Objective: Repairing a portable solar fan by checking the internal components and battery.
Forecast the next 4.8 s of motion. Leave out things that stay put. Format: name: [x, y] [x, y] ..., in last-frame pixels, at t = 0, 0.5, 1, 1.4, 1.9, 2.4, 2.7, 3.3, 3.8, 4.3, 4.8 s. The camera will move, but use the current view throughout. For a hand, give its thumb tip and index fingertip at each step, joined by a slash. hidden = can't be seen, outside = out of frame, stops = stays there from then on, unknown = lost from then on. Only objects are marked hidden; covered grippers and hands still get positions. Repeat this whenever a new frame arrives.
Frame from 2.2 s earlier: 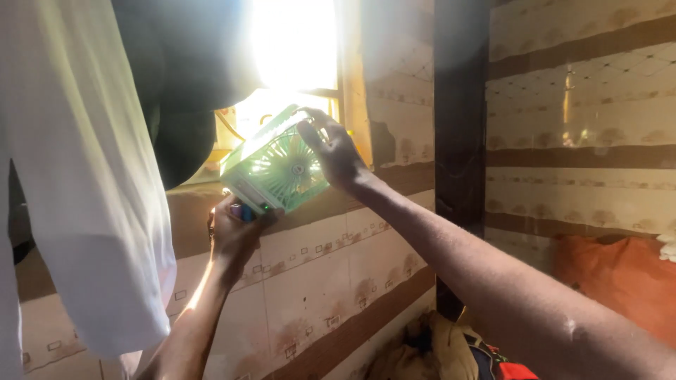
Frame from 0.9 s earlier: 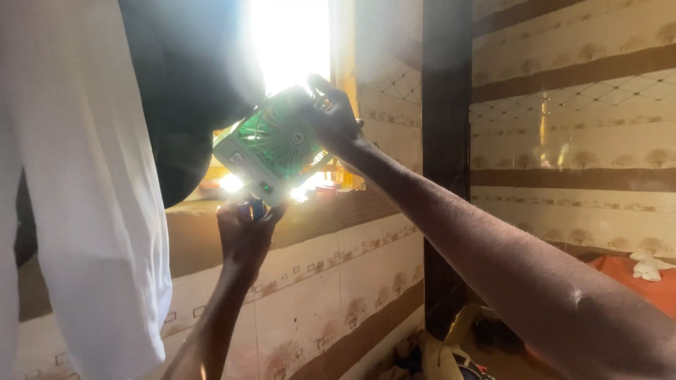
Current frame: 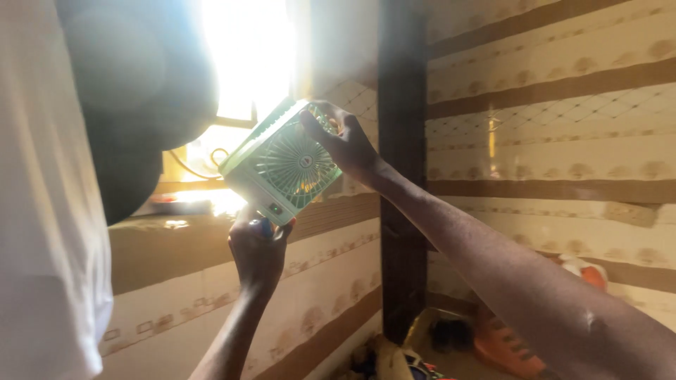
mint green portable solar fan: [285, 163] [444, 195] outside outside hidden outside outside outside outside outside outside
purple cylindrical battery: hidden [407, 255] [614, 304] outside outside hidden hidden hidden hidden hidden outside
blue cylindrical battery: [266, 227] [418, 261] [627, 314] hidden hidden hidden hidden hidden hidden outside outside
left hand: [292, 220]/[272, 210] [445, 252]/[420, 233] [654, 320]/[635, 291] outside outside outside outside outside outside outside outside
right hand: [304, 118]/[297, 107] [467, 151]/[448, 137] outside outside outside outside outside outside outside outside outside

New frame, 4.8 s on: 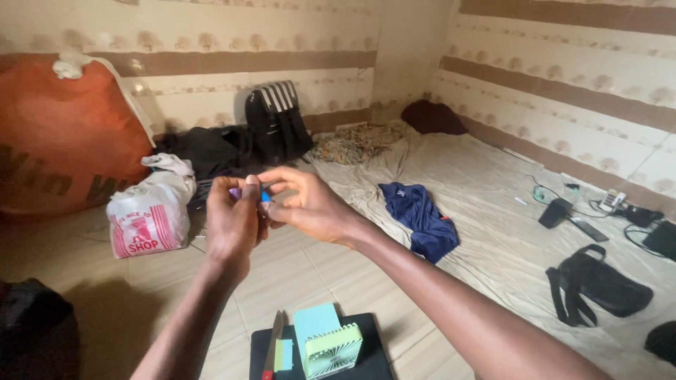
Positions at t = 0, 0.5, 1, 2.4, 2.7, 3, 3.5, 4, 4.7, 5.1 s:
purple cylindrical battery: [237, 193] [214, 177] [205, 168] [226, 183] [223, 169] [224, 169] [214, 170] [211, 168] [147, 159] [117, 155]
blue cylindrical battery: [264, 197] [235, 159] [289, 171] [262, 194] [270, 178] [270, 169] [263, 184] [261, 172] [201, 174] [175, 177]
left hand: [252, 174]/[250, 187] [226, 164]/[225, 161] [233, 161]/[236, 170] [241, 171]/[246, 193] [234, 153]/[239, 177] [241, 159]/[246, 172] [237, 169]/[238, 170] [235, 159]/[233, 169] [166, 146]/[171, 173] [141, 142]/[149, 162]
right hand: [263, 206]/[253, 182] [235, 176]/[223, 144] [254, 160]/[257, 179] [269, 177]/[270, 205] [278, 169]/[272, 202] [269, 181]/[255, 183] [263, 170]/[250, 177] [263, 172]/[247, 169] [204, 167]/[208, 184] [171, 177]/[182, 197]

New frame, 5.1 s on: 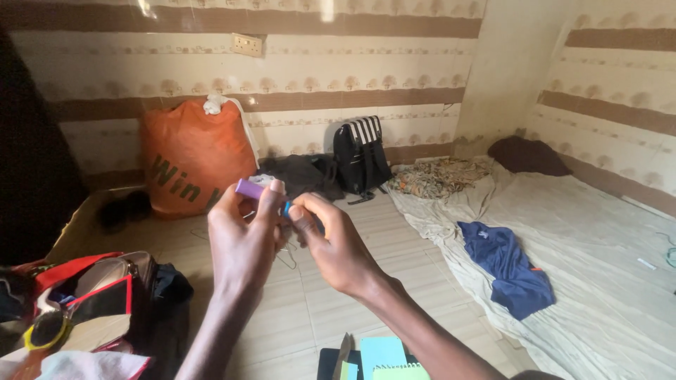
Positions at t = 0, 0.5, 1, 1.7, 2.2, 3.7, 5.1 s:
purple cylindrical battery: [257, 192] [298, 214] [296, 219] [296, 223] [301, 225] [301, 216] [303, 222]
blue cylindrical battery: [289, 210] [337, 204] [335, 200] [334, 201] [341, 203] [340, 192] [343, 196]
left hand: [274, 184]/[274, 197] [302, 215]/[305, 210] [314, 210]/[313, 211] [316, 210]/[311, 214] [321, 214]/[318, 218] [319, 204]/[319, 208] [320, 208]/[317, 217]
right hand: [289, 210]/[291, 225] [341, 197]/[336, 193] [341, 191]/[337, 191] [338, 192]/[334, 192] [342, 194]/[338, 197] [350, 182]/[341, 176] [347, 188]/[343, 185]

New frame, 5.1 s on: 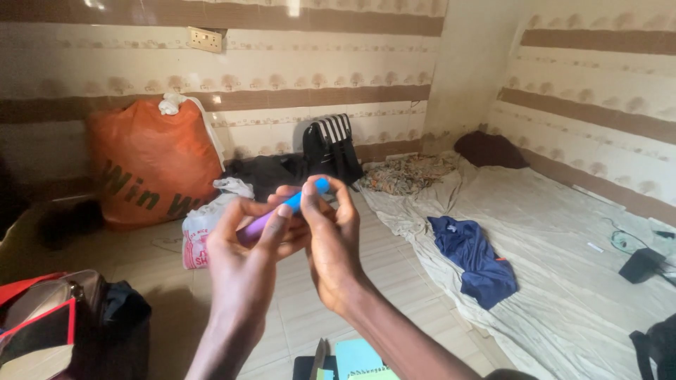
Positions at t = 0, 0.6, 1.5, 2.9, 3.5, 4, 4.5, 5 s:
purple cylindrical battery: [263, 225] [265, 220] [258, 230] [250, 226] [247, 222] [244, 217] [199, 210] [231, 227]
blue cylindrical battery: [306, 195] [311, 192] [298, 198] [295, 199] [296, 197] [295, 193] [269, 195] [286, 215]
left hand: [281, 209]/[278, 218] [280, 200]/[284, 210] [278, 213]/[272, 225] [266, 209]/[265, 220] [262, 203]/[264, 217] [266, 204]/[264, 214] [233, 194]/[231, 198] [262, 217]/[260, 222]
right hand: [310, 187]/[307, 183] [319, 179]/[311, 170] [300, 191]/[296, 182] [298, 189]/[293, 180] [299, 189]/[296, 181] [300, 184]/[296, 176] [277, 194]/[263, 196] [269, 212]/[273, 226]

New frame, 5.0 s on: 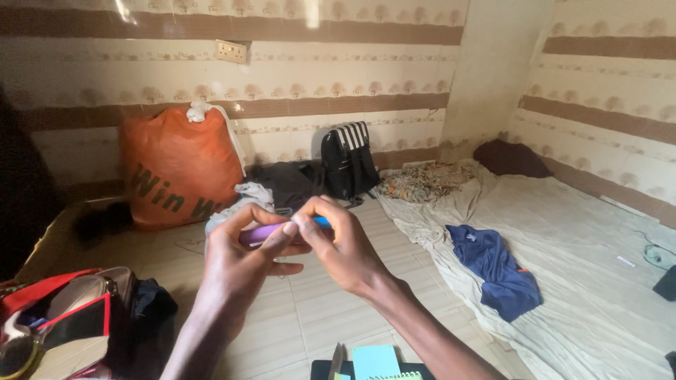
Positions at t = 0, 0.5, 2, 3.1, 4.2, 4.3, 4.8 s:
blue cylindrical battery: [315, 223] [297, 233] [313, 230] [316, 227] [303, 239] [309, 235] [309, 237]
left hand: [292, 224]/[290, 229] [280, 219]/[279, 237] [280, 211]/[280, 236] [285, 208]/[285, 231] [277, 218]/[272, 242] [278, 215]/[274, 242] [279, 217]/[278, 241]
right hand: [298, 219]/[301, 233] [290, 220]/[299, 232] [299, 219]/[302, 233] [304, 220]/[305, 228] [288, 230]/[297, 241] stops

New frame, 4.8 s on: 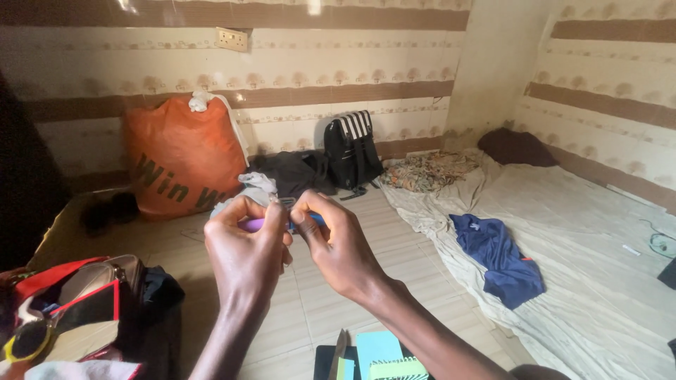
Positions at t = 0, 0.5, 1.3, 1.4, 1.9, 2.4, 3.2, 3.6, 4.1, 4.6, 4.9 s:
purple cylindrical battery: [261, 225] [262, 222] [263, 221] [267, 224] [262, 227] [247, 207] [268, 215] [260, 212] [268, 212] [275, 213] [267, 218]
blue cylindrical battery: [308, 222] [311, 220] [309, 222] [312, 220] [309, 223] [308, 212] [304, 228] [301, 216] [310, 207] [321, 217] [315, 225]
left hand: [277, 201]/[277, 226] [279, 198]/[277, 225] [277, 198]/[279, 222] [279, 200]/[279, 223] [277, 202]/[279, 226] [251, 182]/[246, 197] [283, 202]/[278, 221] [280, 190]/[278, 218] [268, 183]/[257, 206] [292, 203]/[296, 199] [294, 204]/[289, 214]
right hand: [292, 213]/[299, 224] [293, 211]/[301, 220] [292, 211]/[301, 226] [294, 206]/[299, 222] [292, 210]/[300, 223] [289, 208]/[298, 209] [305, 241]/[289, 219] [301, 225]/[302, 219] [292, 216]/[293, 217] [311, 209]/[320, 209] [311, 211]/[303, 224]

